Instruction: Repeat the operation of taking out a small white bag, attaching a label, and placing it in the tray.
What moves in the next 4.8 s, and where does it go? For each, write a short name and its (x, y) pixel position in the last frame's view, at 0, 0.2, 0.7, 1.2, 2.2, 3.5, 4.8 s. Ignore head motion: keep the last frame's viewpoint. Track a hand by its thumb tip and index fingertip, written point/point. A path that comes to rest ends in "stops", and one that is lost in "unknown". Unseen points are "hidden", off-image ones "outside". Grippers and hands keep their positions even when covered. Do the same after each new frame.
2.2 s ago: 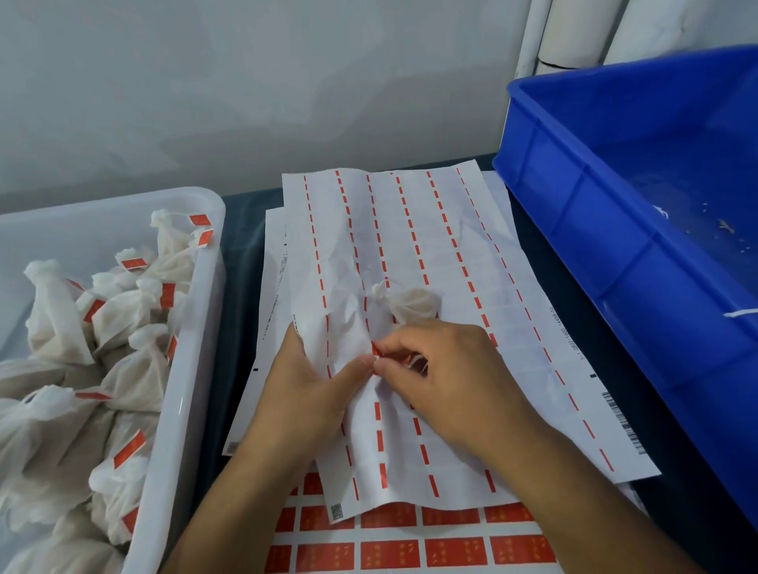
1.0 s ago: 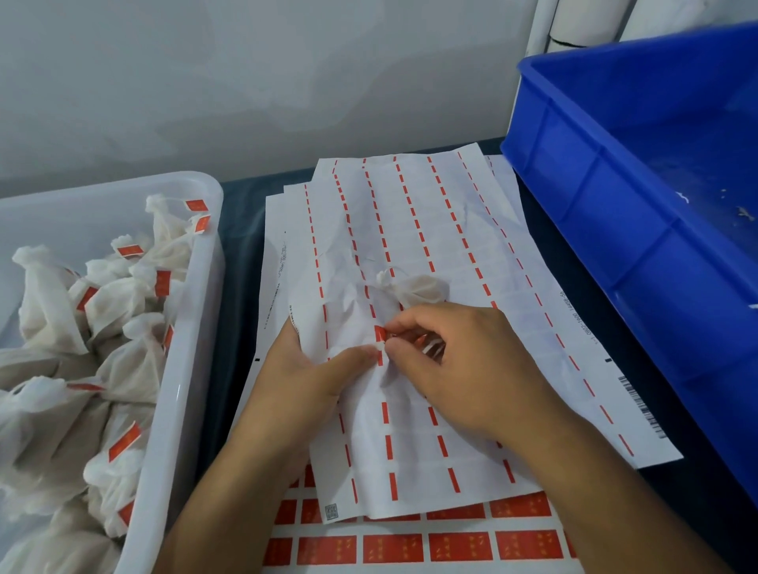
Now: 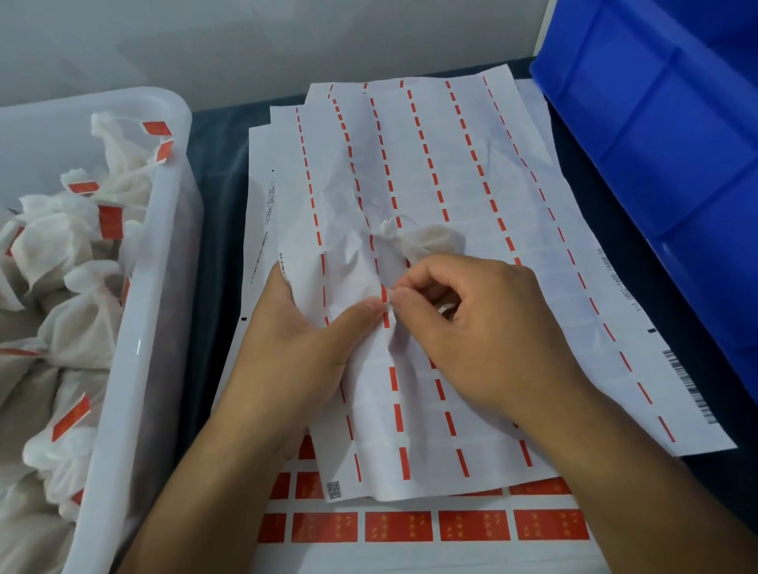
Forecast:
white sticker backing sheet: (462, 243) (466, 239) (431, 279) stops
small white drawstring bag: (429, 243) (429, 243) (429, 243) (429, 243) (393, 311) (393, 337) hidden
red label sticker: (392, 297) (392, 292) (438, 239) (469, 194) (429, 229) (367, 274) (389, 243)
left hand: (382, 295)/(335, 245) (377, 295)/(320, 244) (369, 310)/(270, 209) (409, 227)/(371, 167) (382, 268)/(399, 240) (390, 267)/(376, 218) (411, 267)/(385, 243)
right hand: (392, 285)/(395, 297) (399, 281)/(399, 295) (454, 221)/(449, 239) (497, 188)/(482, 187) (440, 225)/(446, 211) (394, 253)/(424, 236) (422, 236)/(436, 222)

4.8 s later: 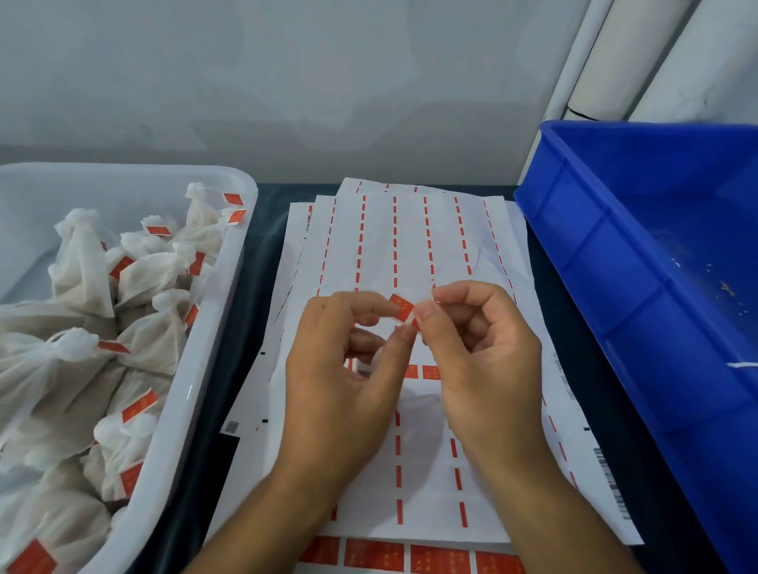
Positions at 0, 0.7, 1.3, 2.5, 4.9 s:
red label sticker: (402, 308) (400, 314) (415, 315) (211, 156) hidden
left hand: (415, 327)/(399, 307) (398, 316)/(401, 318) (411, 319)/(399, 305) (298, 296)/(300, 289) unknown
right hand: (424, 307)/(436, 298) (413, 307)/(430, 287) (420, 307)/(410, 311) (193, 127)/(190, 135) unknown

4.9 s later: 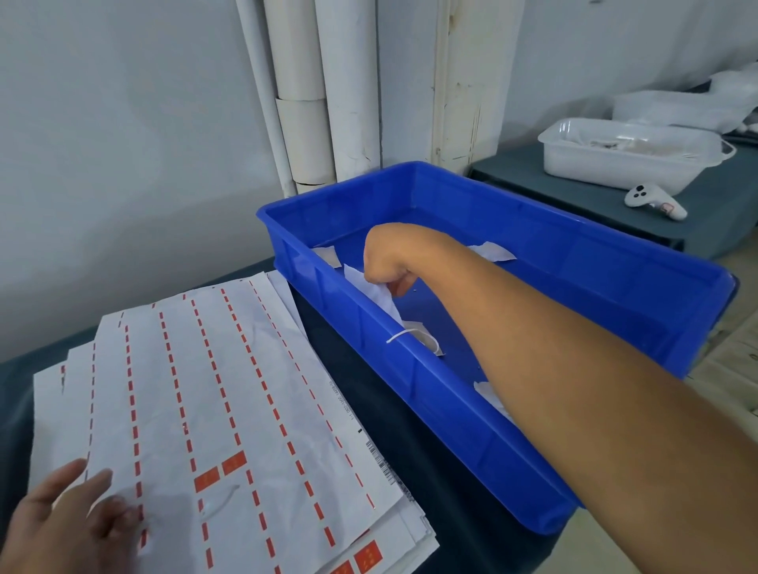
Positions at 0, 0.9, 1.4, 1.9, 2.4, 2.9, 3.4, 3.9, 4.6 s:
small white drawstring bag: hidden (361, 248) (114, 298) (75, 485) (143, 485) (157, 486) (133, 481) (108, 475) (142, 438)

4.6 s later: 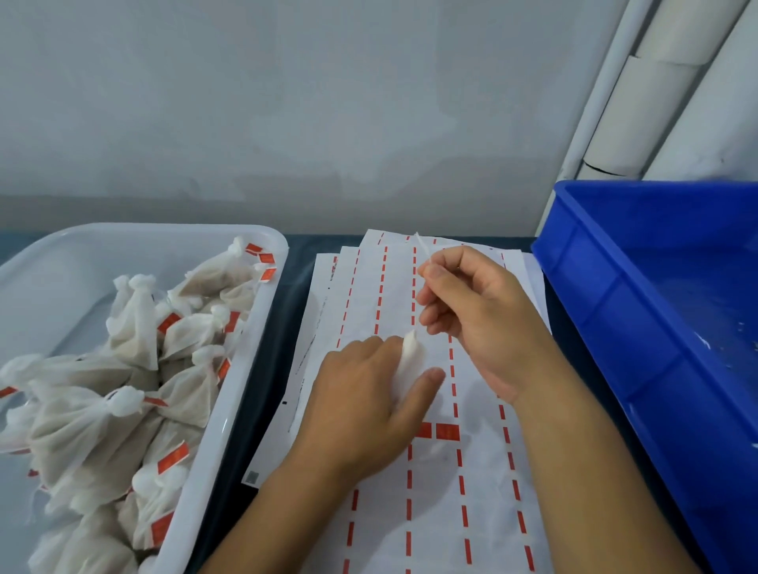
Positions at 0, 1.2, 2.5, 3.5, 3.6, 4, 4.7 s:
small white drawstring bag: (407, 365) (360, 334) hidden (410, 388) (415, 391) (424, 375) (421, 379)
left hand: (444, 373)/(412, 373) (353, 322)/(389, 318) (420, 365)/(447, 399) (373, 332)/(411, 372) (367, 331)/(411, 373) (406, 359)/(428, 370) (403, 353)/(408, 355)
right hand: (430, 268)/(419, 278) (378, 330)/(376, 337) (417, 354)/(404, 350) (390, 391)/(379, 362) (393, 391)/(380, 361) (411, 357)/(401, 344) (414, 336)/(402, 345)

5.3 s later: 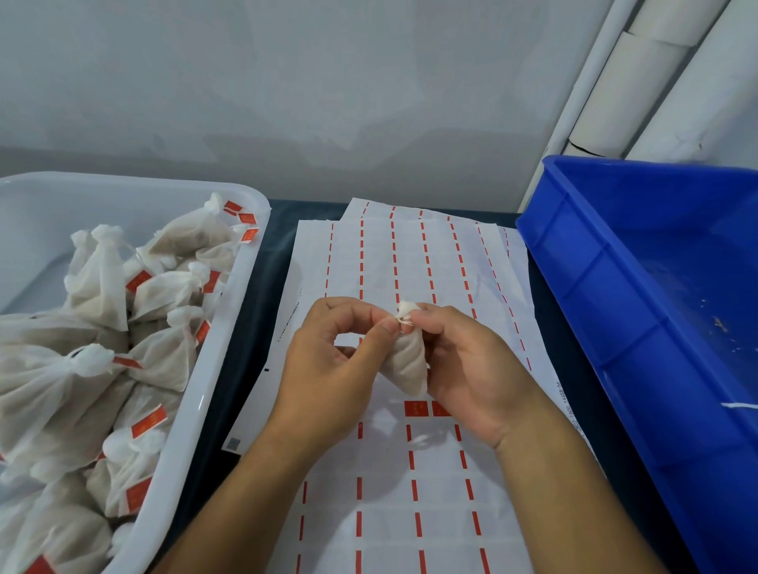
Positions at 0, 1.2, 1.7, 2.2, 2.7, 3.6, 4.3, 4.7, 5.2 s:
white sticker backing sheet: (422, 386) (422, 386) (422, 386) (422, 386) (422, 386) (436, 371) (421, 360) (408, 355) (412, 356)
small white drawstring bag: (406, 355) (400, 357) (384, 369) (385, 370) (362, 355) (343, 327) stops
left hand: (392, 315)/(395, 323) (390, 318)/(383, 321) (345, 305)/(360, 315) (334, 295)/(347, 306) (332, 290)/(338, 298) (461, 417)/(437, 356) (455, 397)/(428, 342) (445, 383)/(424, 345) (457, 385)/(433, 340)
right hand: (409, 313)/(393, 324) (394, 311)/(377, 322) (366, 331)/(375, 330) (359, 355)/(378, 327) (491, 333)/(510, 330) (520, 345)/(527, 354) (503, 342)/(483, 341) (460, 362)/(447, 342) (471, 349)/(462, 338)

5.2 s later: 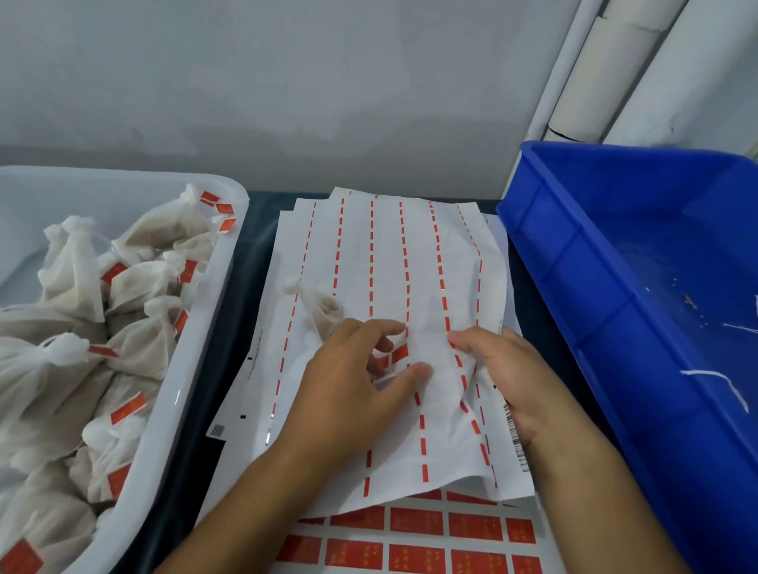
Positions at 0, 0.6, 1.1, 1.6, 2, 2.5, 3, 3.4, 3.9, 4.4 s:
small white drawstring bag: (322, 311) (322, 311) (322, 311) (322, 311) (322, 311) (322, 311) (322, 311) (322, 311) (326, 305) (335, 327)
red label sticker: (394, 355) (400, 358) hidden hidden hidden (363, 307) (387, 334) (388, 330) (374, 324) (381, 319)
left hand: (434, 363)/(412, 322) (426, 364)/(412, 346) (411, 356)/(408, 355) (403, 352)/(404, 355) (391, 342)/(385, 353) (363, 307)/(366, 306) (400, 339)/(398, 336) (378, 317)/(373, 304) (336, 309)/(315, 268) (360, 316)/(349, 303)
right hand: (449, 330)/(441, 320) (432, 352)/(429, 324) (427, 351)/(427, 321) (426, 351)/(427, 323) (445, 321)/(449, 310) (498, 330)/(541, 285) (410, 332)/(409, 340) (413, 336)/(417, 340) (401, 334)/(412, 327) (411, 322)/(412, 318)

